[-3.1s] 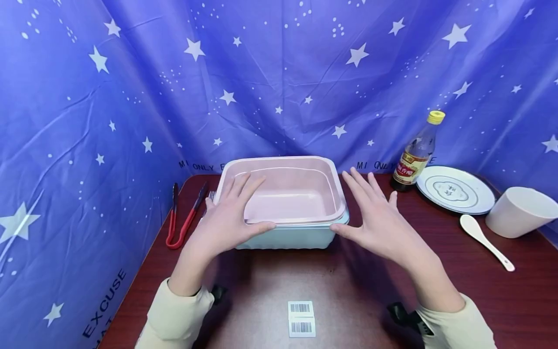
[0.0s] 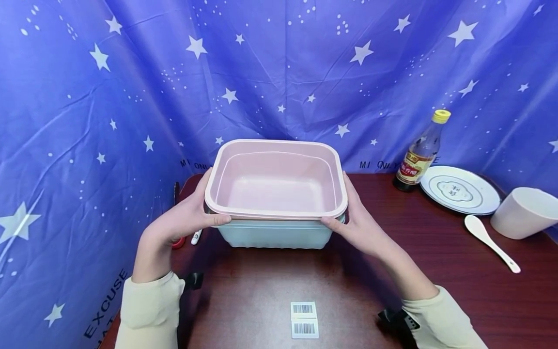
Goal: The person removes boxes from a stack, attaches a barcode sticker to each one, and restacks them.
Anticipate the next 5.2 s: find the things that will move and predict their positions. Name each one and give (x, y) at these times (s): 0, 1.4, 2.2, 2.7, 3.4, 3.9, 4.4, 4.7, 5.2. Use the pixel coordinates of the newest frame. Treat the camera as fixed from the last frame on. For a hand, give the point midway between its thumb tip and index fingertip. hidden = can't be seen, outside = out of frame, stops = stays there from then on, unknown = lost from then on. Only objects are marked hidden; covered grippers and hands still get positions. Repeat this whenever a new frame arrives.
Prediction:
pink plastic tub: (277, 180) (285, 161) (309, 161) (327, 166) (357, 167) (387, 166) (410, 169) (423, 170) (435, 173)
left hand: (229, 191) (222, 172) (243, 170) (259, 172) (283, 171) (311, 168) (336, 173) (349, 177) (363, 180)
right hand: (335, 193) (364, 182) (385, 175) (403, 175) (434, 174) (468, 173) (490, 179) (507, 181) (520, 184)

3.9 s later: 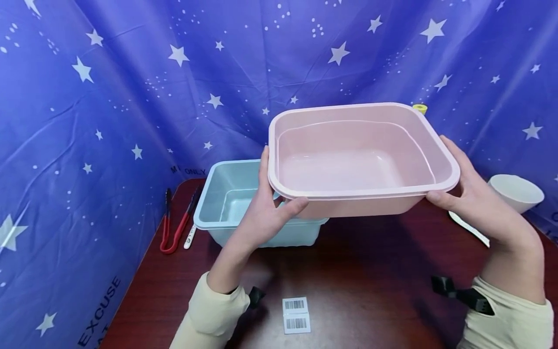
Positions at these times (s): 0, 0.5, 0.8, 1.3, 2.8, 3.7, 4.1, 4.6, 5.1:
pink plastic tub: (361, 161) (383, 162) (396, 163) (407, 165) (413, 185) (398, 194) (397, 200) (393, 201) (393, 201)
left hand: (289, 167) (313, 170) (326, 173) (340, 175) (361, 194) (353, 201) (354, 203) (350, 205) (348, 207)
right hand: (439, 164) (460, 168) (476, 169) (488, 171) (488, 187) (461, 196) (463, 203) (458, 204) (463, 198)

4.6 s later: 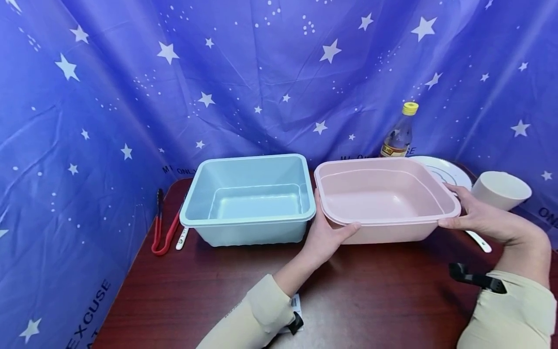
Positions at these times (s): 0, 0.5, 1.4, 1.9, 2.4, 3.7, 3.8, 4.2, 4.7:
white barcode sticker: (289, 302) (289, 302) (289, 302) (289, 302) (289, 302) (287, 290) (288, 283) (290, 268) (291, 264)
blue sticker backing sheet with barcode: (296, 304) (296, 304) (296, 304) (296, 304) (296, 304) (280, 298) (280, 292) (283, 278) (286, 270)
left hand: (342, 204) (341, 205) (323, 241) (293, 254) (278, 269) (282, 297) (284, 294) (289, 278) (295, 277)
right hand: (448, 201) (453, 196) (382, 176) (315, 231) (297, 274) (303, 301) (303, 296) (303, 279) (301, 276)

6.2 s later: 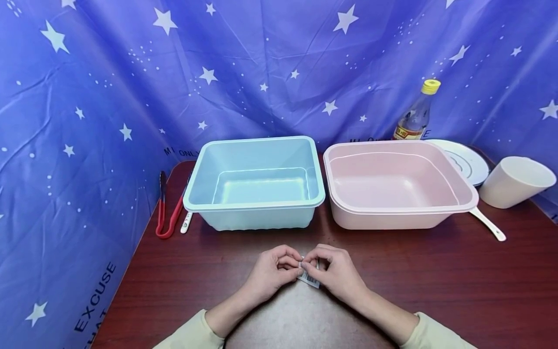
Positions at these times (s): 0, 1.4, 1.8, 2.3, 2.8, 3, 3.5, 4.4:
white barcode sticker: hidden (309, 260) (312, 253) (319, 247) (308, 262) (302, 270) (309, 270) (304, 250)
blue sticker backing sheet with barcode: (308, 275) (307, 272) (308, 268) (306, 267) (313, 265) stops
left hand: (307, 269) (306, 267) (304, 271) (304, 272) (302, 261) (303, 263) (305, 267) (300, 254)
right hand: (307, 267) (313, 259) (322, 247) (333, 241) (319, 254) (313, 261) (309, 265) (321, 251)

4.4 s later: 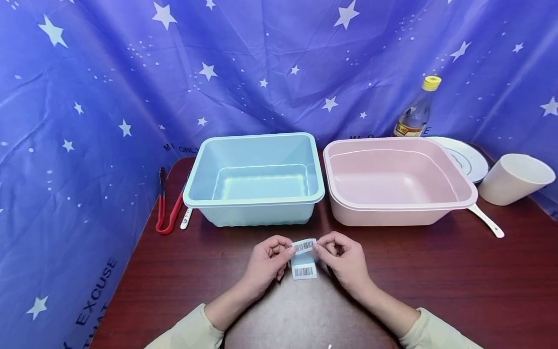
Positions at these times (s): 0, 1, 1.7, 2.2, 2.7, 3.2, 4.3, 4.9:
white barcode sticker: (303, 246) (365, 231) (391, 221) (392, 219) (393, 218) (391, 218) stops
left hand: (299, 251) (359, 242) (389, 234) (390, 234) (389, 233) (387, 232) (384, 237) (371, 245)
right hand: (321, 248) (379, 236) (405, 230) (407, 228) (409, 226) (399, 227) (382, 234) (380, 237)

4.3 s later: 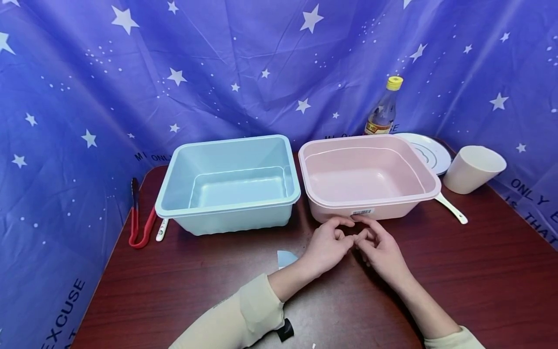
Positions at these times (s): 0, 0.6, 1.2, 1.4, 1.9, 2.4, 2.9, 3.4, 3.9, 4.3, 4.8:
left hand: (359, 232) (347, 241) (307, 243) (295, 245) (275, 250) (278, 252) (282, 254) (282, 257) (282, 256) (287, 262) (289, 264)
right hand: (358, 229) (355, 232) (341, 241) (330, 244) (301, 248) (301, 248) (299, 249) (295, 259) (288, 275) stops

